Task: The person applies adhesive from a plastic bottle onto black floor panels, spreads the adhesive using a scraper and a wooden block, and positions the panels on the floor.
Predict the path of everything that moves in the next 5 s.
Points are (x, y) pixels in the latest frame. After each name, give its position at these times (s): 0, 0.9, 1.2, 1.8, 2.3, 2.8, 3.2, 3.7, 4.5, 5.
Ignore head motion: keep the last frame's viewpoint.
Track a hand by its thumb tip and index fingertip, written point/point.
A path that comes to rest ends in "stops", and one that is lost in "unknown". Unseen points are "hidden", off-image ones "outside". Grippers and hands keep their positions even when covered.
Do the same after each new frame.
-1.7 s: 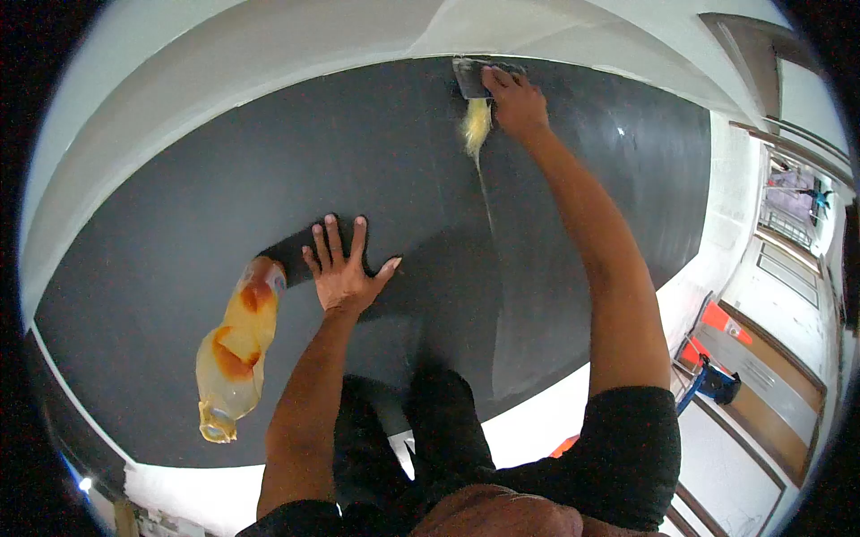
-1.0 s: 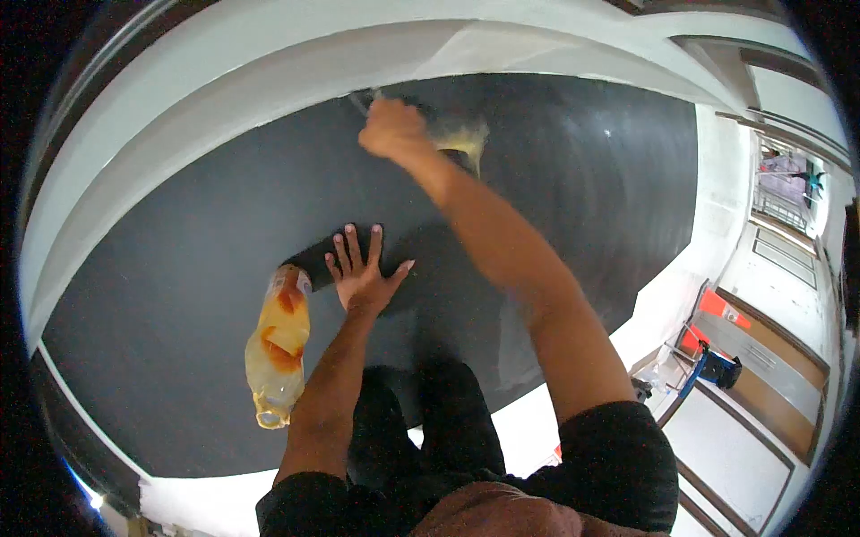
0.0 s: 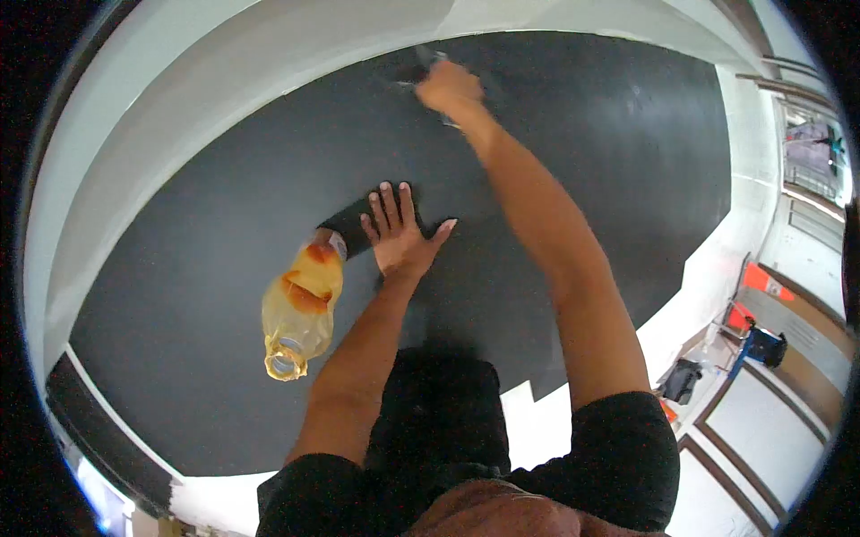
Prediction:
plastic bottle of yellow adhesive: (302, 303) (302, 303) (302, 303) (302, 303) (302, 303) (314, 284) (187, 305) (139, 352) (147, 357) (147, 357)
flat scraper with black and wood-grain faces: (429, 59) (529, 196) (556, 303) (542, 348) (546, 309) (452, 116) (372, 86) (403, 64) (271, 107) (185, 172)
left hand: (451, 225)/(405, 184) (345, 315)/(282, 319) (354, 329)/(277, 318) (359, 332)/(280, 320) (361, 333)/(279, 326) (360, 283)/(303, 249) (229, 292)/(204, 281) (157, 330)/(138, 335) (213, 328)/(185, 340) (213, 329)/(187, 340)
right hand: (422, 84)/(434, 83) (541, 197)/(528, 185) (567, 318)/(560, 299) (540, 366)/(547, 354) (542, 305)/(548, 303) (435, 141)/(445, 138) (398, 106)/(389, 88) (398, 76)/(415, 71) (272, 137)/(286, 125) (190, 199)/(201, 180)

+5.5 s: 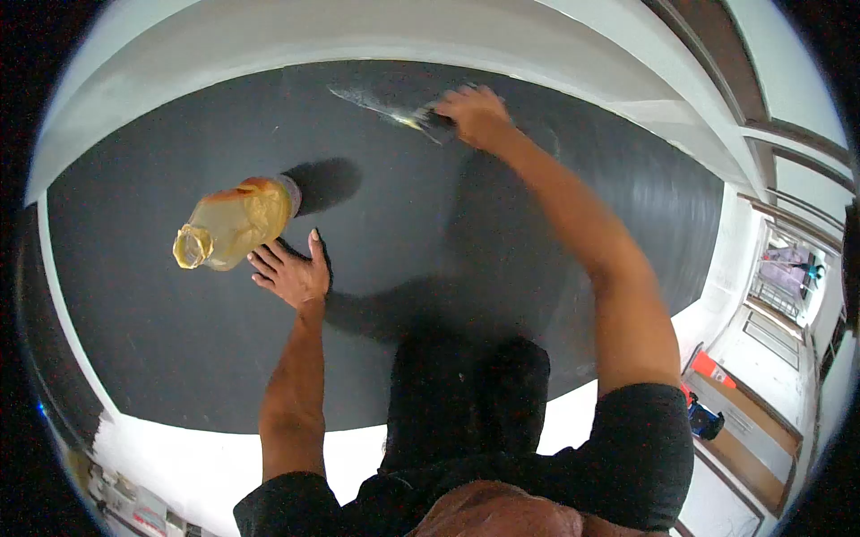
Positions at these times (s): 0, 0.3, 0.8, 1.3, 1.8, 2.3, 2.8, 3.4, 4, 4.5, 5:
flat scraper with black and wood-grain faces: (438, 122) (489, 114) (485, 119) (581, 230) (540, 170) (500, 167) (490, 196) (545, 350) (551, 344) (565, 213) (547, 360)
right hand: (455, 123)/(436, 111) (492, 134)/(495, 122) (499, 123)/(477, 113) (572, 242)/(580, 237) (555, 185)/(546, 168) (500, 164)/(508, 166) (503, 204)/(487, 188) (547, 356)/(544, 343) (540, 358)/(552, 345) (561, 229)/(567, 218) (547, 374)/(548, 362)

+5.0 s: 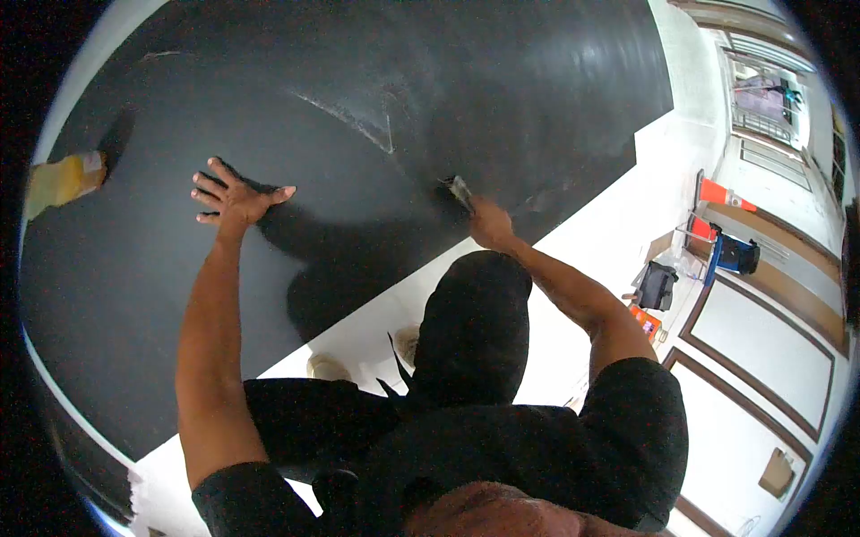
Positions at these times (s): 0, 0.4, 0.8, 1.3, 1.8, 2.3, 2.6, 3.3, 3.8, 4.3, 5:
flat scraper with black and wood-grain faces: (462, 195) (422, 124) (433, 209) (413, 222) (417, 250) (484, 273) (442, 306) (471, 283) (486, 269) (529, 253) (533, 232)
narrow black floor panel: (574, 193) (574, 193) (574, 193) (574, 193) (574, 193) (574, 193) (551, 257) (496, 284) (456, 295) (431, 297) (386, 311)
left hand: (289, 189)/(209, 164) (287, 188)/(212, 163) (283, 196)/(216, 169) (204, 285)/(165, 276) (359, 338)/(332, 331) (471, 297)/(483, 268) (442, 299)/(465, 274) (347, 360)/(358, 332) (332, 382)/(332, 357) (341, 382)/(325, 362) (288, 396)/(270, 382)
right hand: (472, 212)/(467, 198) (444, 136)/(433, 121) (447, 234)/(443, 215) (401, 241)/(407, 220) (432, 252)/(422, 224) (499, 260)/(496, 255) (453, 290)/(450, 282) (483, 266)/(470, 266) (502, 255)/(488, 250) (547, 251)/(533, 247) (541, 231)/(532, 230)

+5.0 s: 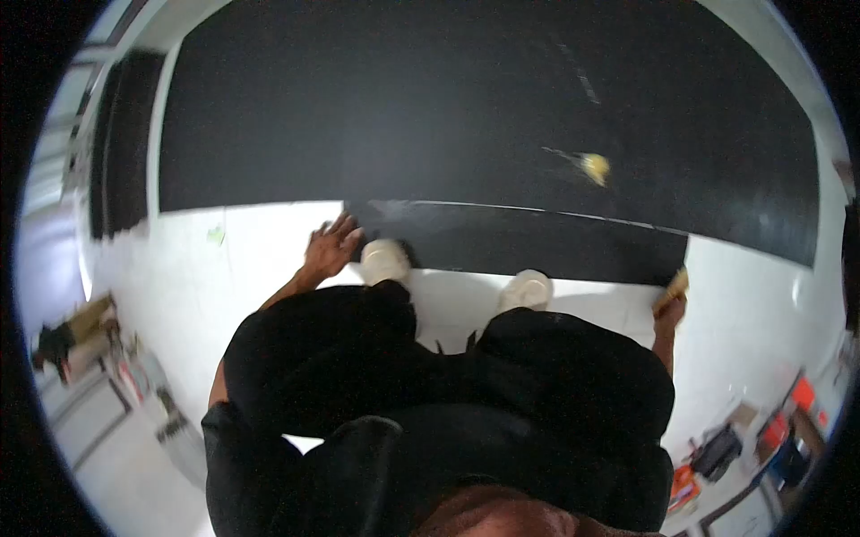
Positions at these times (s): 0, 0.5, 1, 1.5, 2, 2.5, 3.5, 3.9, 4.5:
flat scraper with black and wood-grain faces: (671, 290) (674, 289) (668, 288) (631, 283) (634, 284) (645, 283) (535, 22) (631, 84) (611, 135)
narrow black floor panel: (517, 242) (510, 245) (522, 249) (486, 244) stops
left hand: (360, 236)/(354, 222) (367, 259)/(350, 239) (352, 266)/(344, 250) (314, 249)/(302, 236) (315, 255)/(298, 239) (318, 315)/(305, 304) (327, 422)/(323, 414) (290, 312)/(287, 296) (481, 237)/(472, 176)
right hand: (678, 291)/(670, 288) (681, 281)/(673, 276) (686, 285)/(672, 285) (658, 278)/(640, 281) (652, 285)/(639, 282) (671, 287)/(654, 279) outside (630, 74)/(622, 60) (619, 133)/(615, 125)

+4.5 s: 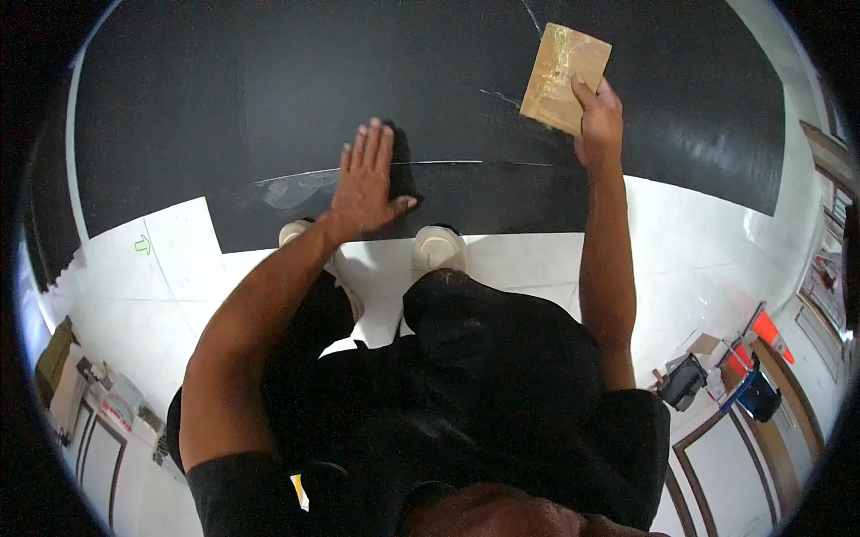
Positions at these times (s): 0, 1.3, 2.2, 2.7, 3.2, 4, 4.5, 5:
flat scraper with black and wood-grain faces: (564, 79) (583, 92) (548, 60) (589, 188) (573, 156) outside (517, 50) (539, 53)
left hand: (411, 202)/(394, 134) (343, 160)/(293, 122) (432, 38)/outside unknown
right hand: (575, 78)/(570, 68) (596, 97)/(584, 80) (573, 72)/(562, 60) (576, 197)/(581, 190) (572, 185)/(576, 172) outside (538, 74)/(535, 51) (553, 76)/(556, 64)

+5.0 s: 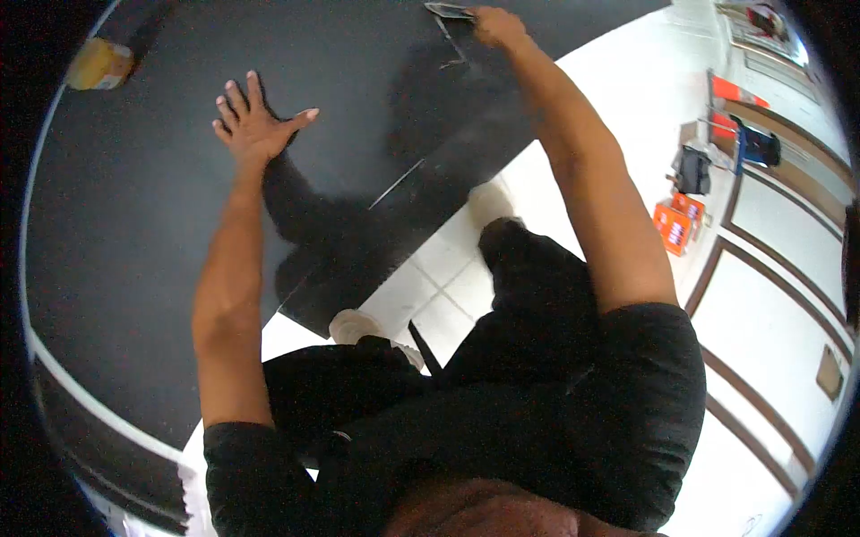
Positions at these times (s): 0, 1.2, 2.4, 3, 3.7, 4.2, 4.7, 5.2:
flat scraper with black and wood-grain faces: (451, 12) (479, 119) (463, 96) outside (432, 129) outside (336, 9) outside
left hand: (313, 114)/(251, 71) (240, 103)/(193, 95) (232, 101)/(188, 93) (235, 99)/(190, 92) (196, 135)/(155, 131) (172, 148)/(134, 155) unknown
right hand: (477, 25)/(469, 13) (503, 137)/(495, 124) (455, 96)/(461, 84) outside (417, 128)/(421, 105) outside (354, 24)/(339, 11) outside

